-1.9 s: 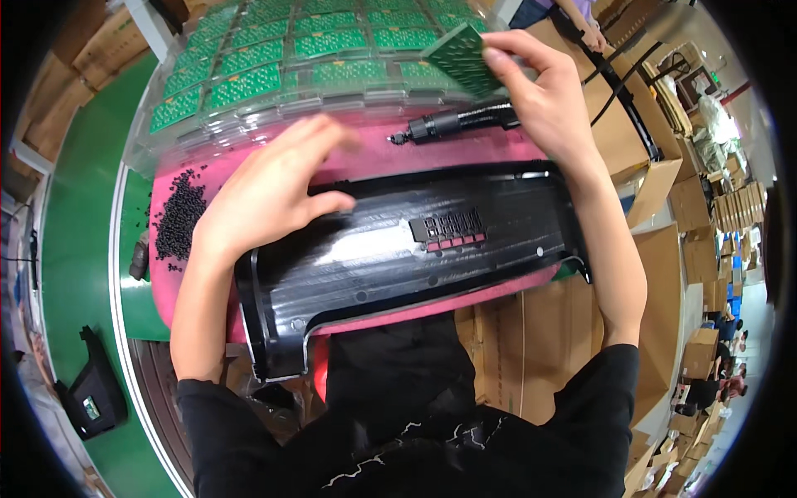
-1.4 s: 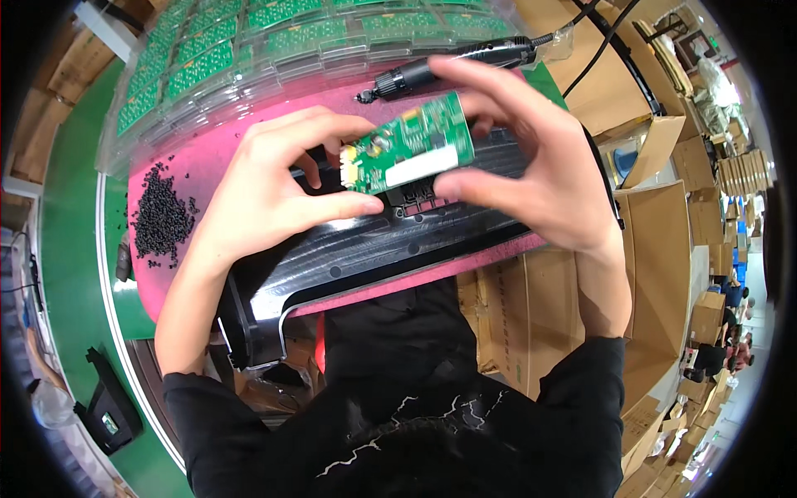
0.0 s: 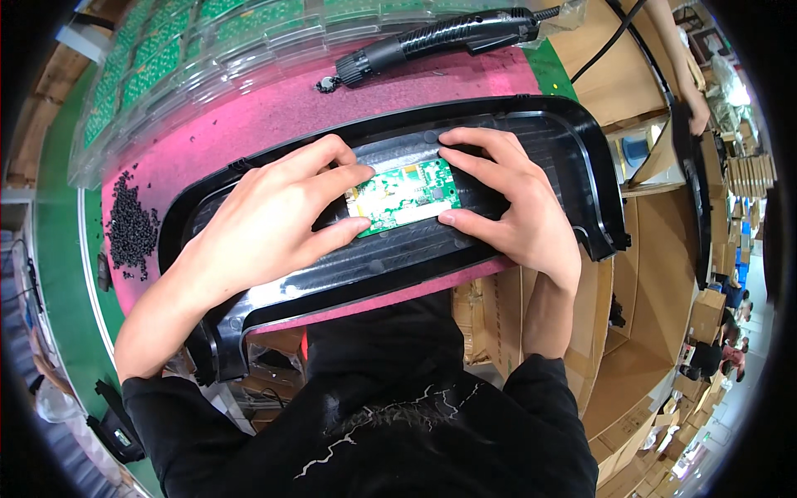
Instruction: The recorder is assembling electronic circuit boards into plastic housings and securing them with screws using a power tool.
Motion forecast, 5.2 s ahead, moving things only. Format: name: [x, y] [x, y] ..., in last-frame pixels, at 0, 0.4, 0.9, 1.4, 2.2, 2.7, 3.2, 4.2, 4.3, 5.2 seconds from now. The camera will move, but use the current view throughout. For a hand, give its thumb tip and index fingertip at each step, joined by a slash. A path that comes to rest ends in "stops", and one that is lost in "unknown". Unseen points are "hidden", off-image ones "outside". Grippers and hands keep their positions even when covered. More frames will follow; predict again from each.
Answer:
green circuit board: [402, 195] [398, 191] [390, 192] [369, 191] [369, 191] [369, 191] [369, 191] [389, 192] stops
black electric screwdriver: [436, 41] [436, 41] [447, 41] [478, 3] [574, 226] [528, 284] [497, 309] [602, 119] [594, 106] [538, 66]
left hand: [347, 225]/[361, 175] [339, 228]/[351, 158] [346, 212]/[347, 161] [329, 172]/[328, 144] [341, 235]/[325, 227] [330, 184]/[339, 174] [335, 209]/[345, 191] [338, 234]/[326, 219] [335, 237]/[320, 224] [316, 235]/[306, 229]
right hand: [450, 216]/[447, 154] [453, 213]/[443, 143] outside/[528, 1] outside unknown

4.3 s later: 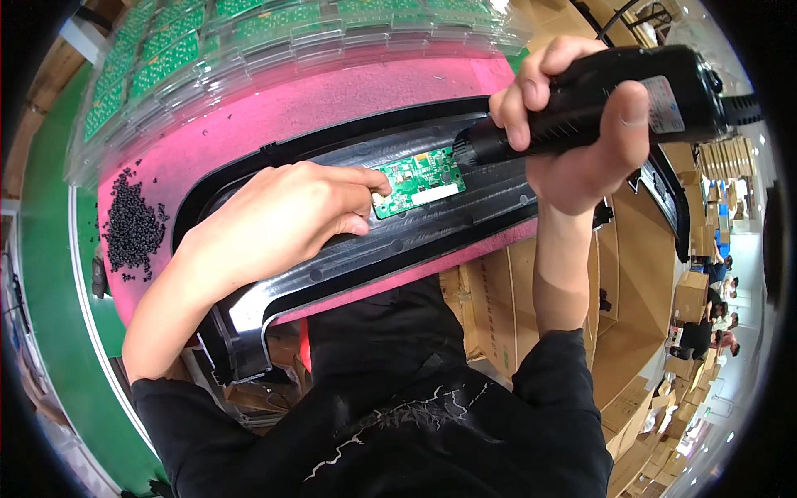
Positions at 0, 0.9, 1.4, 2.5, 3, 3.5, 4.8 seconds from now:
black electric screwdriver: [585, 106] [540, 75] [580, 112] [550, 130] [506, 67] [549, 127] [548, 188]
left hand: [363, 228]/[347, 216] [342, 228]/[333, 222] [365, 220]/[353, 207] [354, 179]/[344, 169] [342, 186]/[337, 172] [359, 187]/[349, 177] [363, 204]/[357, 189]
right hand: [660, 105]/[547, 56] [572, 29]/[495, 44] [697, 156]/[569, 59] [706, 250]/[534, 68] [651, 100]/[408, 47] [728, 228]/[537, 49] [670, 358]/[462, 126]

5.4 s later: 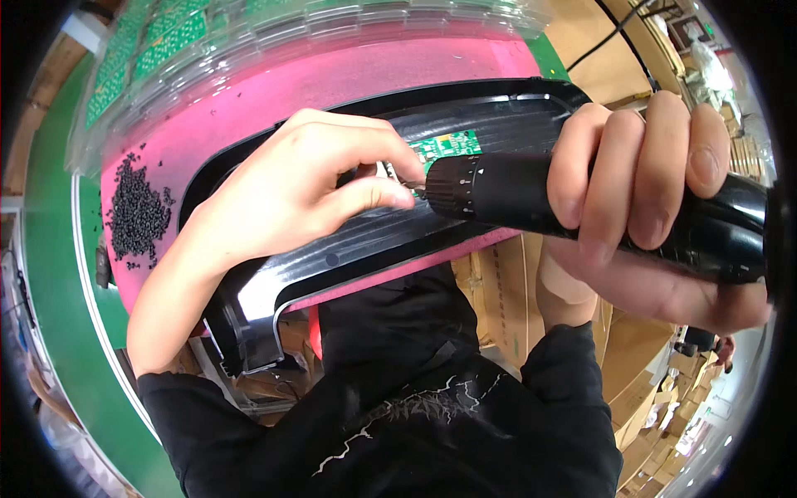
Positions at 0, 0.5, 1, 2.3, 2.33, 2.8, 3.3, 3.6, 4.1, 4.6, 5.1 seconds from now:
black plastic housing: [396, 218] [396, 218] [396, 218] [385, 189] [374, 182] [31, 298] [63, 332] [71, 366] stops
green circuit board: [436, 152] [441, 165] [441, 167] [395, 189] [378, 183] hidden [62, 356] [74, 385] stops
black electric screwdriver: [598, 202] [623, 124] [616, 102] [524, 43] stops
black plastic housing: [691, 205] [691, 205] [691, 205] [669, 172] [671, 175] [652, 156] [659, 154] [548, 152] [405, 189] [381, 194] [408, 226]
green circuit board: hidden hidden hidden outside outside outside outside outside outside outside [418, 87]
left hand: [399, 208]/[410, 167] [369, 203]/[392, 150] [370, 204]/[393, 152] [179, 239]/[181, 216] [161, 254]/[162, 229] [66, 361]/[57, 346] [61, 338]/[61, 336] [115, 203]/[106, 144] [287, 152]/[313, 131] [259, 169]/[271, 137] [368, 146]/[409, 94]
right hand: [728, 339]/[666, 130] [729, 194]/[608, 76] [715, 136]/[555, 67] [679, 183]/[704, 180] [679, 185]/[704, 178] [663, 178]/[674, 172] [681, 178]/[693, 174] [561, 229]/[561, 219] outside outside [474, 73]/outside

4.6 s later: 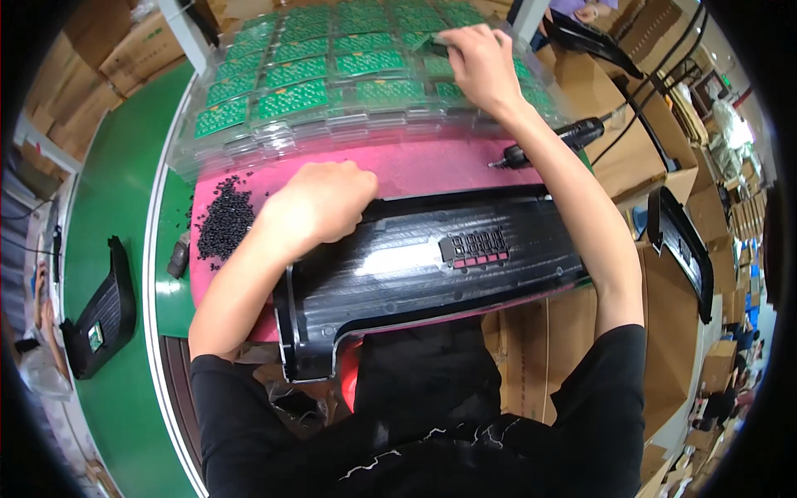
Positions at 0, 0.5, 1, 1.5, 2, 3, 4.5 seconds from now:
black electric screwdriver: [554, 143] [554, 143] [554, 143] [554, 143] [554, 143] [561, 145] [600, 159]
black plastic housing: [436, 259] [447, 272] stops
green circuit board: [435, 47] [483, 182] [491, 258] [476, 247] [475, 247] [479, 240] [479, 240]
left hand: [348, 220]/[360, 197] [450, 214]/[475, 185] [444, 282]/[466, 230] [434, 275]/[447, 227] [432, 277]/[445, 227] [279, 197]/[285, 186] [454, 186]/[468, 177]
right hand: [459, 51]/[445, 34] [515, 175]/[530, 110] [519, 282]/[523, 234] [507, 264]/[505, 223] [508, 264]/[505, 220] [590, 138]/[596, 118] [663, 129]/[633, 123]

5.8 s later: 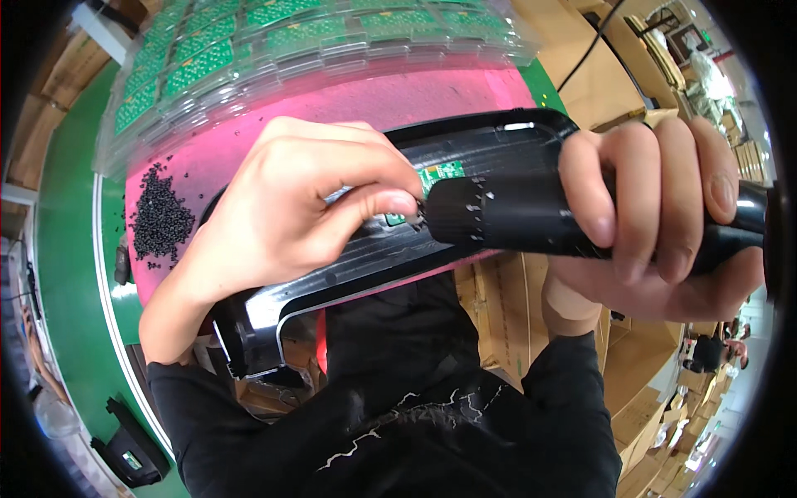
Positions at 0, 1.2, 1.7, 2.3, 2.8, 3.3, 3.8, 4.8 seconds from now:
black electric screwdriver: [592, 214] [553, 94] [564, 99] [563, 219] [562, 226] [512, 131] [444, 71] [463, 83]
green circuit board: [430, 183] [428, 194] [424, 197] [416, 196] stops
left hand: [398, 203]/[400, 188] [373, 235]/[368, 219] [368, 229]/[360, 216] [407, 200]/[404, 181] [410, 212]/[409, 192] [381, 162]/[357, 160] [354, 185]/[356, 170] [353, 190]/[360, 172]
right hand: [743, 302]/[731, 201] [537, 53]/[512, 62] [561, 77]/[521, 77] [719, 366]/[719, 258] [718, 358]/[718, 254] [598, 126]/[493, 91] [363, 65]/[379, 85] [376, 84]/[389, 103]

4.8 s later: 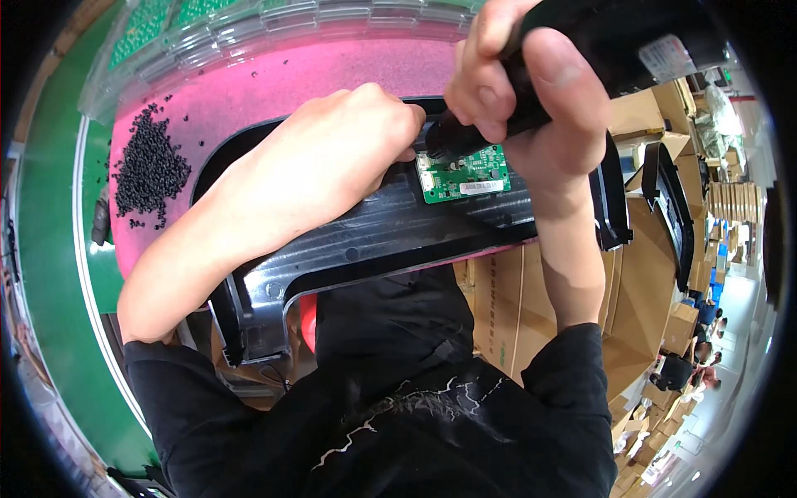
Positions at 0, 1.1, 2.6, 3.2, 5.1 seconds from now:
black electric screwdriver: [567, 68] [619, 206] [600, 198] [605, 200] [631, 230]
left hand: [383, 154]/[393, 136] [442, 199]/[439, 173] [421, 189]/[430, 164] [435, 192]/[442, 170] [436, 186]/[482, 158]
right hand: [494, 38]/[484, 64] [734, 317]/[728, 211] [723, 270]/[683, 175] [744, 281]/[714, 191] [735, 351]/[725, 232]

